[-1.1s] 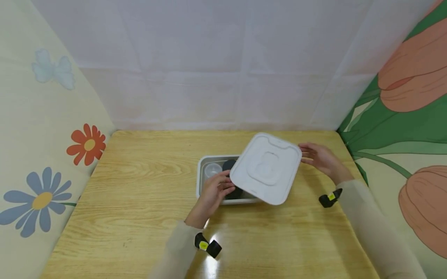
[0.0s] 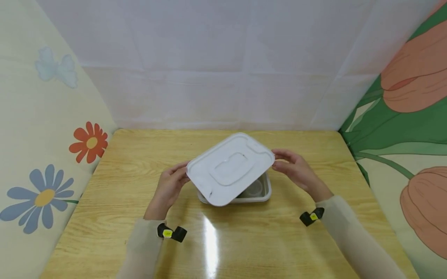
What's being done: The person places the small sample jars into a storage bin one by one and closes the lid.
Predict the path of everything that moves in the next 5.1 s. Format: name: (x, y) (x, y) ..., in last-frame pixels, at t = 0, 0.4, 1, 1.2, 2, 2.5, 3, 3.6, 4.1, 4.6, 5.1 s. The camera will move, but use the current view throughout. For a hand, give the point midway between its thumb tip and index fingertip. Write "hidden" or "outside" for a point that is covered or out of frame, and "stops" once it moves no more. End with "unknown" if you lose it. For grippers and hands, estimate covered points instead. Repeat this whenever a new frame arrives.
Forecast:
white plastic bin lid: (231, 169) (226, 168) (225, 165) (225, 163) (226, 161) (225, 155) (226, 156) (231, 161) (231, 166) (232, 170) (233, 172)
left hand: (183, 165) (176, 163) (174, 157) (172, 155) (174, 153) (172, 155) (175, 158) (183, 172) (186, 183) (189, 191) (190, 197)
right hand: (265, 158) (260, 161) (260, 160) (262, 160) (266, 159) (265, 159) (264, 157) (264, 152) (259, 153) (258, 153) (255, 153)

